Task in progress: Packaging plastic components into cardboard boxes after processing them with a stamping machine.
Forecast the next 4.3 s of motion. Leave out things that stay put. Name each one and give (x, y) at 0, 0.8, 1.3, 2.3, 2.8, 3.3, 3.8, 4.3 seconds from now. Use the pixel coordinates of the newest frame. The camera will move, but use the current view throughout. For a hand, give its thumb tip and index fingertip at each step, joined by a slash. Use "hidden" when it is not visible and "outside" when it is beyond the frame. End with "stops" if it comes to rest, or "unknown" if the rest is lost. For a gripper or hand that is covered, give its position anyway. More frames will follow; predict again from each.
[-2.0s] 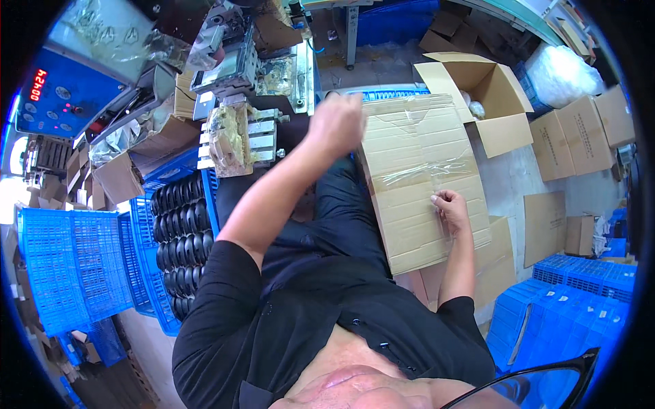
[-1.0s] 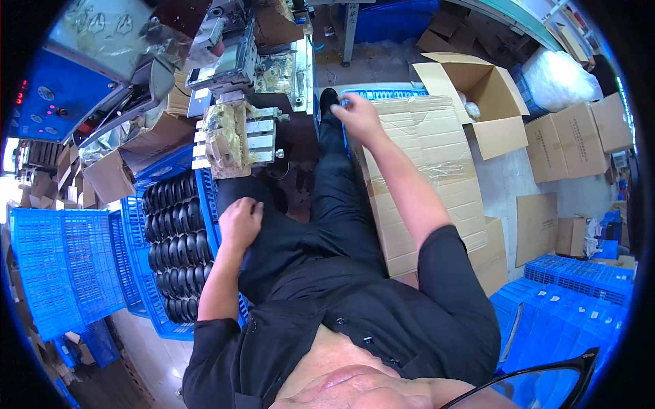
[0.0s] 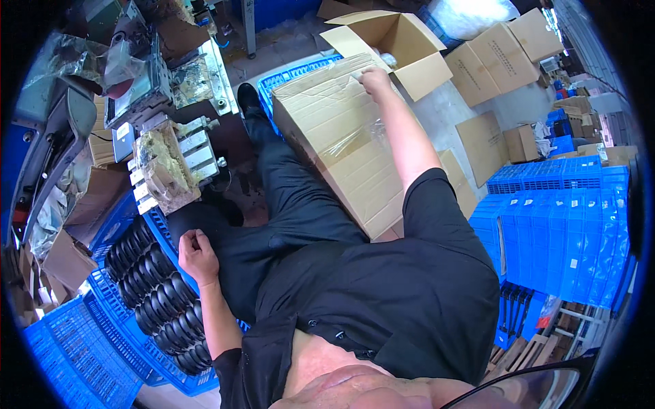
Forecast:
small metal blade: (357, 76) (344, 115) (333, 67) (331, 70) (330, 67) (333, 73) (339, 85) (336, 79)
right hand: (355, 77)/(357, 75) (346, 117)/(345, 114) (337, 71)/(334, 66) (336, 75)/(336, 74) (335, 69)/(334, 68) (336, 77)/(330, 71) (344, 87)/(336, 81) (342, 81)/(335, 78)

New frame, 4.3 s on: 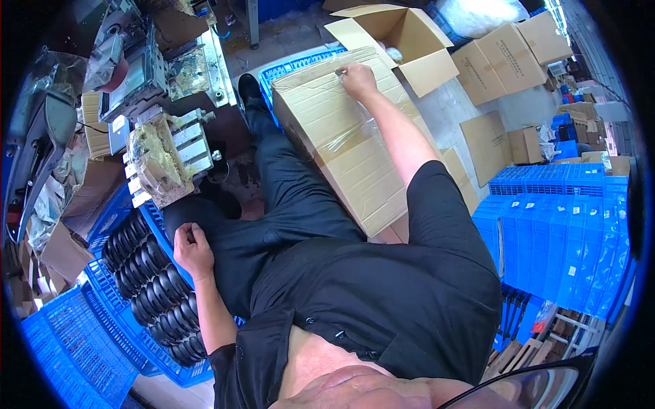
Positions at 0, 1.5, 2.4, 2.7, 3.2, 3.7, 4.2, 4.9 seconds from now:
small metal blade: (341, 72) (366, 114) (394, 160) (404, 176) (422, 209) (419, 203) (417, 207) (415, 210)
right hand: (346, 74)/(340, 70) (372, 116)/(366, 113) (398, 163)/(392, 158) (409, 180)/(403, 174) (427, 211)/(420, 206) (417, 203)/(422, 197) (417, 207)/(420, 200) (415, 210)/(416, 203)

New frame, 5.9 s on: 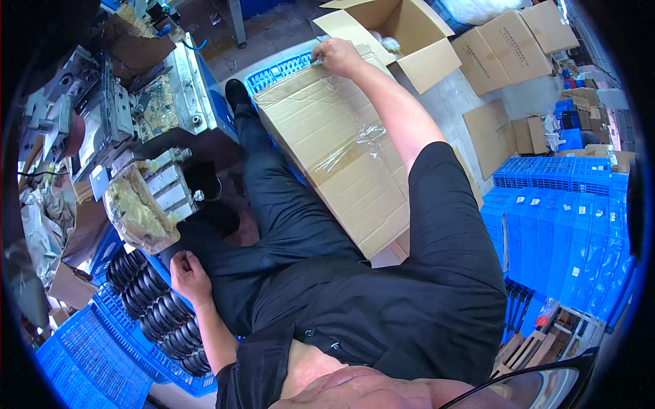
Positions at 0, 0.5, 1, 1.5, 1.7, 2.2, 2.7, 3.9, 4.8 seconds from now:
small metal blade: (313, 58) (338, 54) (326, 56) (348, 94) (345, 94) (337, 87) (373, 135) (377, 139) (202, 77)
right hand: (322, 58)/(312, 58) (348, 52)/(341, 53) (332, 57)/(327, 56) (352, 95)/(349, 91) (350, 96)/(345, 90) (342, 89)/(340, 89) (382, 140)/(377, 137) (384, 143)/(381, 142) (199, 79)/(204, 71)

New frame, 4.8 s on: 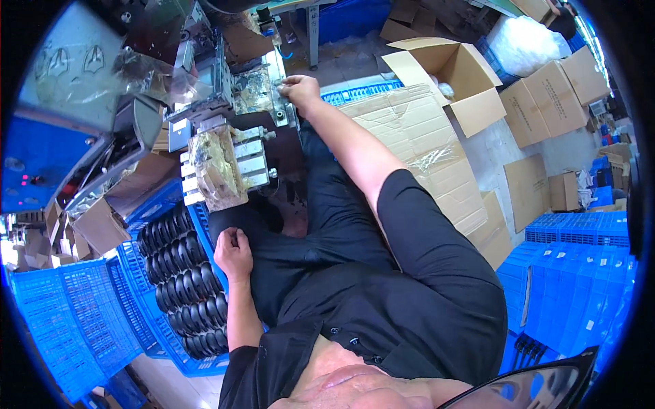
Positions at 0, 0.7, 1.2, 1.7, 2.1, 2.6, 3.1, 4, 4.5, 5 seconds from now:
cardboard box of bagged parts: (411, 169) (411, 169) (407, 176) (424, 197) (405, 191) (404, 186) (412, 177) (425, 158) (413, 158) (415, 166)
left hand: (239, 229)/(237, 231) (235, 237)/(233, 237) (234, 235)/(231, 234) (280, 222)/(283, 201) (344, 221)/(351, 205) (352, 218)/(353, 201) (362, 218)/(366, 203) (381, 187)/(389, 169) (353, 193)/(338, 174) (358, 205)/(351, 191)
right hand: (278, 88)/(283, 82) (364, 149)/(371, 134) (398, 158)/(406, 155) (341, 234)/(337, 203) (410, 183)/(430, 157) (437, 168)/(441, 155) (483, 183)/(478, 186) (477, 153)/(482, 160) (447, 156)/(460, 145) (453, 158)/(459, 162)

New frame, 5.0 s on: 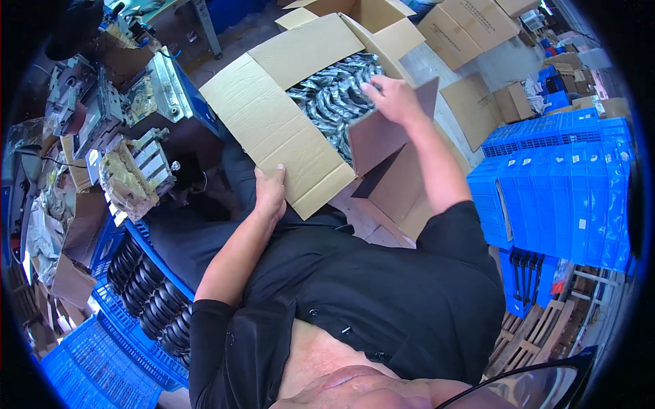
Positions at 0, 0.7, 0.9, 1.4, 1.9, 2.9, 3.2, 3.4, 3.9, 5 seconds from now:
cardboard box of bagged parts: (322, 107) (338, 108) (342, 104) (339, 108) (339, 130) (338, 133) (325, 125) (322, 121) (328, 126) (328, 126)
left hand: (281, 166)/(271, 154) (299, 161)/(301, 156) (314, 171)/(307, 178) (312, 144)/(277, 133) (316, 171)/(277, 146) (314, 173)/(276, 148) (315, 175)/(277, 149) (316, 175)/(279, 149) (286, 179)/(272, 164) (237, 207)/(229, 197)
right hand: (363, 87)/(374, 91) (380, 147)/(379, 146) (388, 144)/(386, 142) (370, 169)/(381, 147) (363, 207)/(370, 187) (322, 73)/(319, 75) (273, 25)/(285, 7) (244, 38)/(256, 19) (282, 52)/(284, 50) (290, 90)/(282, 66)

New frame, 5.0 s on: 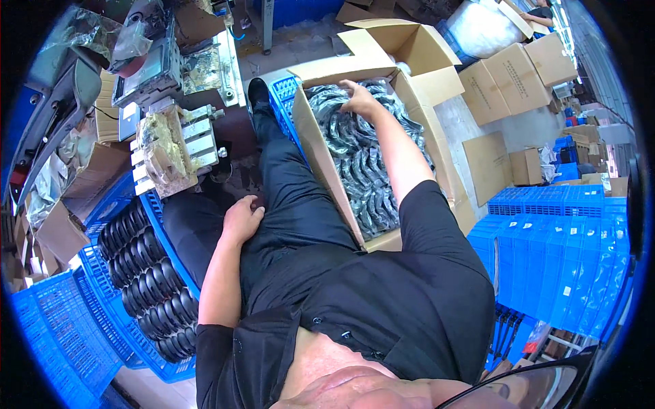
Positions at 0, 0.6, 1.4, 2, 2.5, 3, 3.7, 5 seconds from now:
black plastic part in clear bag: (326, 95) (324, 97) (328, 95) (328, 95) (331, 100) (329, 99) (336, 91) (359, 97)
right hand: (340, 111)/(338, 85) (334, 89)/(339, 90) (339, 89)/(342, 88) (344, 91)/(341, 87) (354, 106)/(342, 95) (346, 99)/(341, 93) (355, 87)/(357, 89) (382, 108)/(382, 101)

